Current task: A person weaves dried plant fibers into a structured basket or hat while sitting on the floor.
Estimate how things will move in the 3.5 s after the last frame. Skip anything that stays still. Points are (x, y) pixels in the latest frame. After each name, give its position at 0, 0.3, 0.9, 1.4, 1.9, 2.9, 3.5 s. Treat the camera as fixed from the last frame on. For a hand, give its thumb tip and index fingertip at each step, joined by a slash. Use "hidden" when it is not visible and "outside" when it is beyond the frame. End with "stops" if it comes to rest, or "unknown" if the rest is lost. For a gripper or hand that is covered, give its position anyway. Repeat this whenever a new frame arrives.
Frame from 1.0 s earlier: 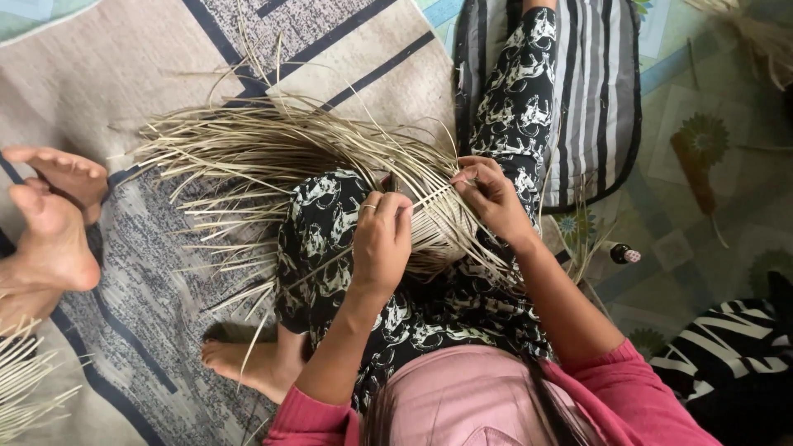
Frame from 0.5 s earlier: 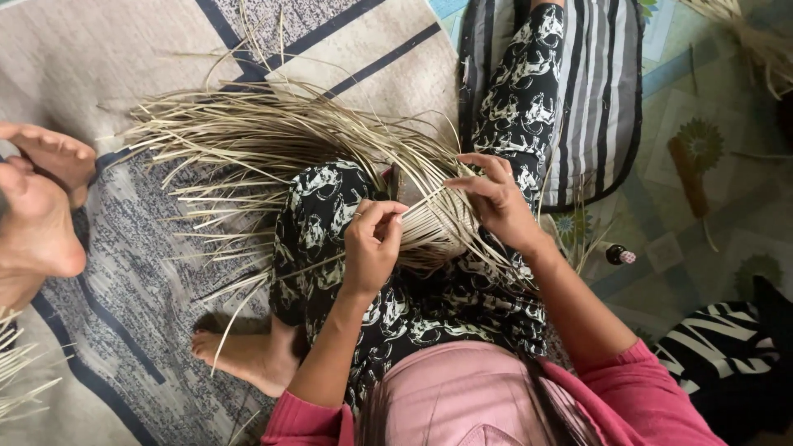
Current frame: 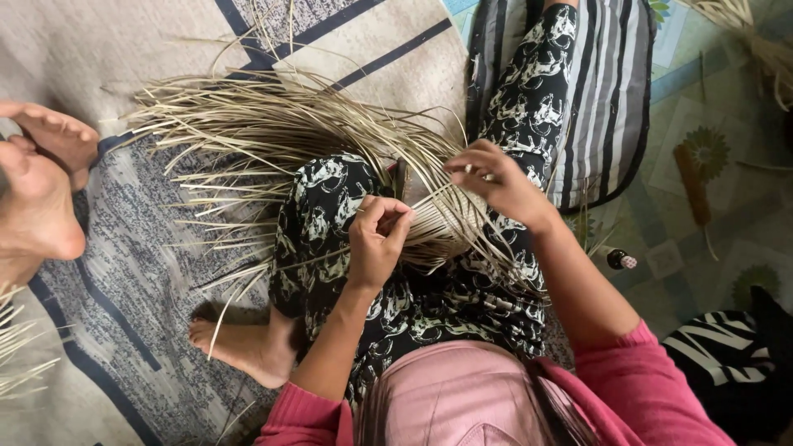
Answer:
partly woven straw basket with long loose fibers: (434, 212) (434, 210) (431, 205) (431, 206) (432, 208) (422, 191) (420, 207)
left hand: (413, 215)/(409, 213) (415, 213)/(410, 214) (413, 214)/(410, 212) (413, 214)/(407, 211) (411, 216)/(406, 213) (406, 216)/(398, 186) (399, 219)/(401, 187)
right hand: (452, 181)/(447, 171) (434, 192)/(433, 181) (424, 164)/(409, 158) (450, 139)/(424, 151) (450, 174)/(443, 176) outside/(353, 8) (409, 193)/(406, 182)

